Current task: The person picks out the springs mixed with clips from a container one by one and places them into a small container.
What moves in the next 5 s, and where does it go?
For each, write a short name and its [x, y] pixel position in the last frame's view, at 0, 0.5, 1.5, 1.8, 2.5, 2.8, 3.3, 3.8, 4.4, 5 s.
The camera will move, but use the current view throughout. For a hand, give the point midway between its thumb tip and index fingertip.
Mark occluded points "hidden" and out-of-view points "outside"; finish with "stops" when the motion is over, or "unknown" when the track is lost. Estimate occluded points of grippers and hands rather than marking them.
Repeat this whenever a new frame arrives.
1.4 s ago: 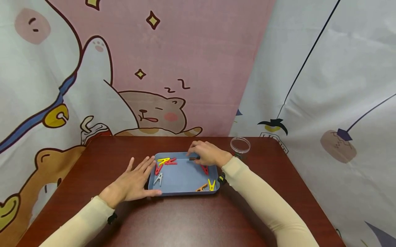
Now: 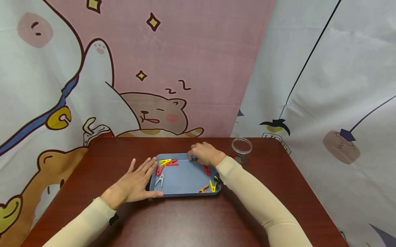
small dark metal spring: [194, 160] [195, 160] [197, 162] [196, 160] [197, 158] [201, 157] [209, 153] [221, 149] [235, 145] [242, 143]
right hand: [197, 161] [199, 161] [200, 163] [199, 161] [199, 161] [204, 160] [214, 157] [224, 152] [236, 148] [244, 144]

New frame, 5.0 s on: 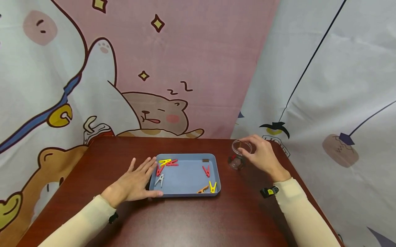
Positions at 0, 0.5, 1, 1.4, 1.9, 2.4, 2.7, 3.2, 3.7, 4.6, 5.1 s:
right hand: [244, 145] [246, 147] [246, 146] [246, 146] [246, 146] [240, 146] [233, 148] [221, 153] [214, 157] [210, 162] [210, 165]

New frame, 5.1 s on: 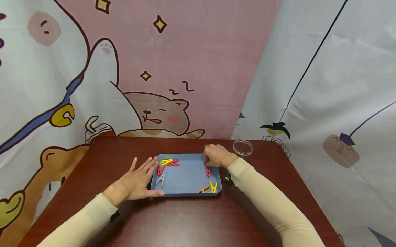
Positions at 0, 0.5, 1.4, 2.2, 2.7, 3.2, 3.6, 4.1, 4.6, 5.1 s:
small dark metal spring: [206, 161] [205, 160] [206, 158] [216, 153] [226, 149] [236, 145] [242, 143] [244, 143] stops
right hand: [211, 165] [208, 162] [208, 159] [217, 156] [227, 151] [236, 147] [243, 145] [245, 146] stops

